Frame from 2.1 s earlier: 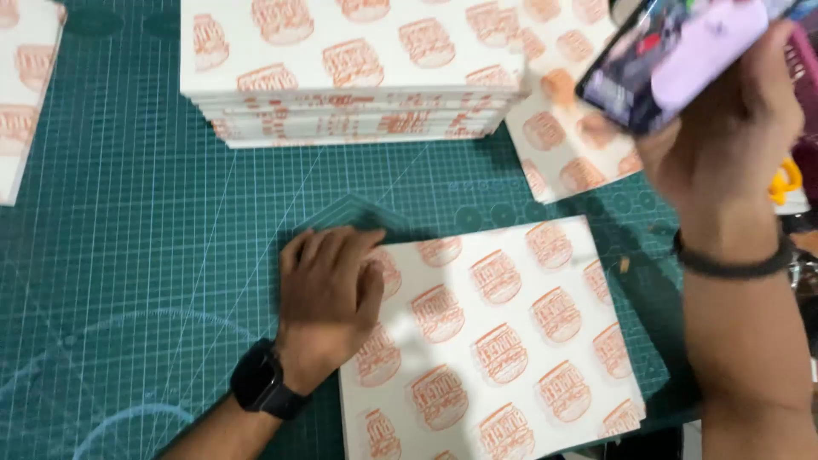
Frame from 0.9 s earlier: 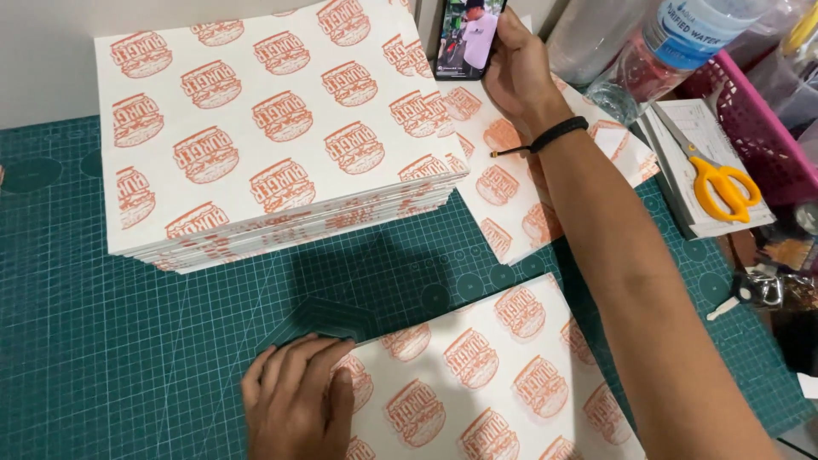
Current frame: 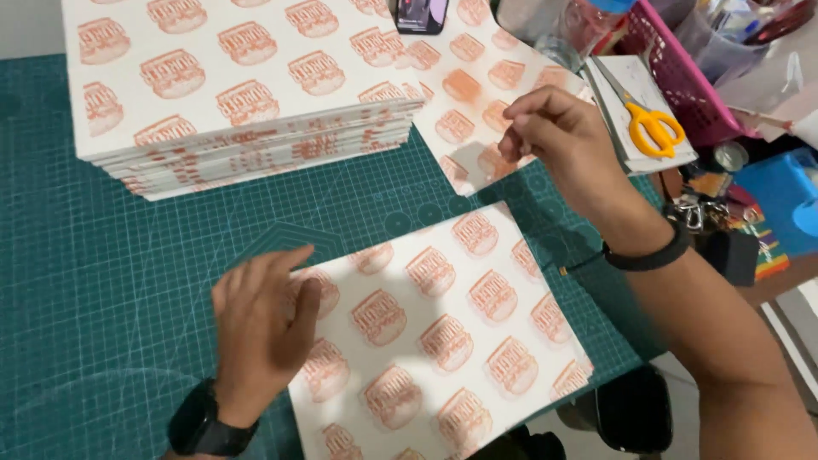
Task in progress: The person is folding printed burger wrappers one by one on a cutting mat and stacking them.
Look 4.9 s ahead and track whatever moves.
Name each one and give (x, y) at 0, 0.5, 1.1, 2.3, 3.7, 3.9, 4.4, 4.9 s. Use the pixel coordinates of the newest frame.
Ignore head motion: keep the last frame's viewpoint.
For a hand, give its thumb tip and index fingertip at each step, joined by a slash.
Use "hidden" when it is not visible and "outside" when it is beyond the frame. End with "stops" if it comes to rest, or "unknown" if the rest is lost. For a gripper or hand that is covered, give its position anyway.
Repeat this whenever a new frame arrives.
left hand: (311, 284)/(312, 251) (577, 315)/(613, 262) (595, 342)/(637, 341) (472, 246)/(468, 215) (463, 231)/(466, 237) (462, 233)/(465, 238) (462, 236)/(474, 242) (469, 236)/(477, 249)
right hand: (516, 119)/(508, 120) (277, 321)/(251, 326) (416, 254)/(380, 232) (510, 225)/(523, 190) (510, 227)/(522, 192) (513, 227)/(520, 205) (512, 225)/(515, 206) (512, 224)/(514, 201)

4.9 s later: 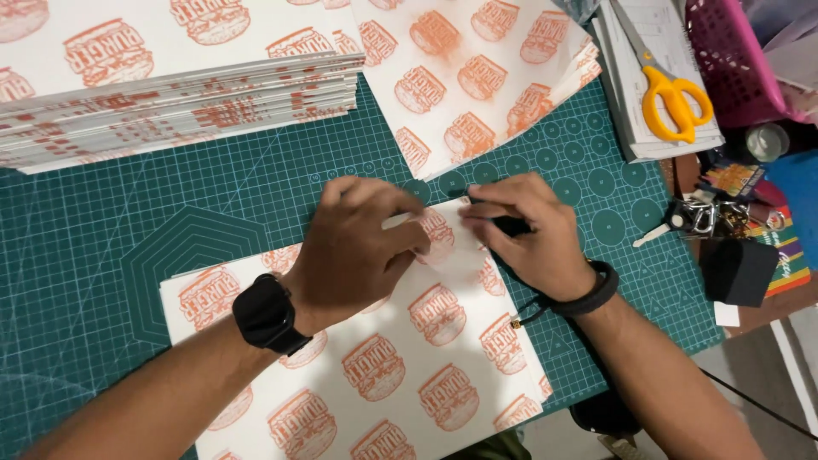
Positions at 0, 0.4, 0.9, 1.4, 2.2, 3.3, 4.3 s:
right hand: (471, 219)/(473, 193) (462, 220)/(472, 188) (463, 223)/(467, 203) (464, 223)/(469, 202) (488, 211)/(493, 180) (475, 216)/(478, 182) (472, 227)/(487, 195)

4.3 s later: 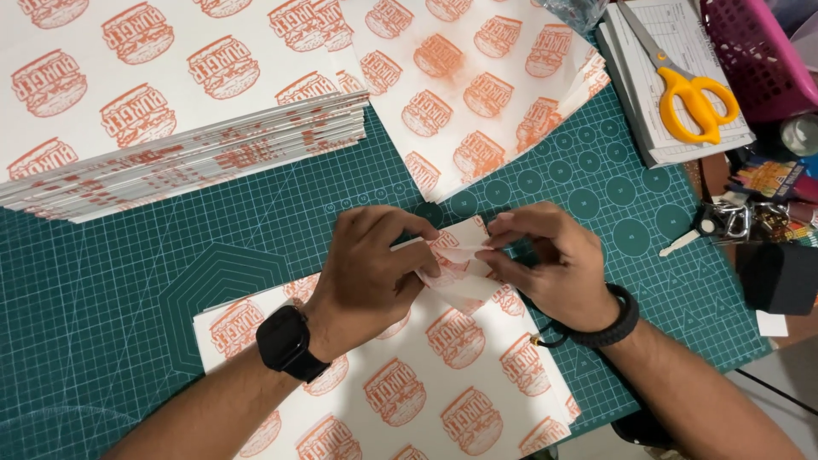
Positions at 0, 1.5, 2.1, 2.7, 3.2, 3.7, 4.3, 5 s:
left hand: (425, 263)/(426, 272) (424, 265)/(431, 270) (425, 267)/(431, 273) (424, 264)/(428, 271) (420, 264)/(427, 271) (424, 267)/(431, 274) (418, 267)/(426, 273) (419, 267)/(442, 264)
right hand: (484, 249)/(497, 217) (480, 243)/(478, 216) (486, 238)/(478, 220) (482, 246)/(479, 233) (483, 244)/(479, 224) (484, 245)/(480, 227) (480, 257)/(485, 233) (480, 243)/(486, 193)

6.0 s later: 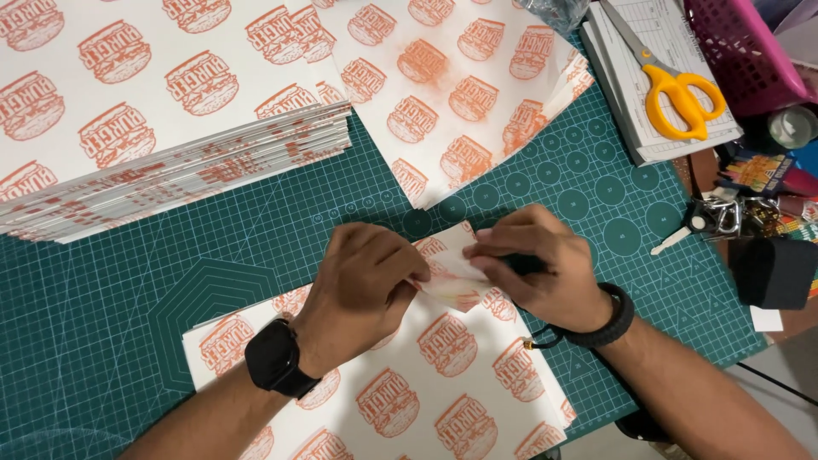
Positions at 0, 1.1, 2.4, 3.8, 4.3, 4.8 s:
right hand: (472, 256)/(476, 231) (479, 241)/(482, 215) (469, 250)/(464, 233) (476, 244)/(469, 217) (480, 247)/(479, 219) (484, 245)/(486, 217)

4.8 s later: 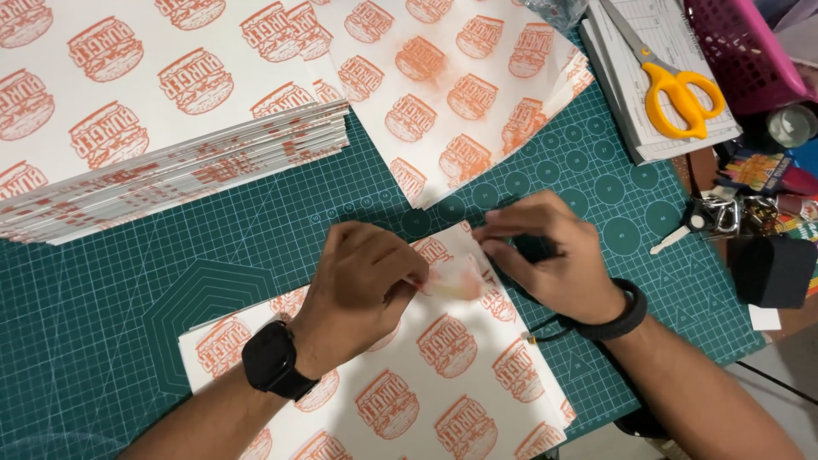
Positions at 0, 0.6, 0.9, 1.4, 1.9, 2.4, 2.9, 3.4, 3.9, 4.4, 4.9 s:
right hand: (484, 245)/(486, 217) (472, 256)/(470, 219) (471, 266)/(474, 243) (467, 264)/(469, 242) (470, 264)/(471, 239) (469, 263)/(476, 234) (473, 253)/(473, 221) (480, 247)/(480, 218) (485, 239)/(486, 212) (479, 242)/(477, 207) (477, 244)/(477, 212)

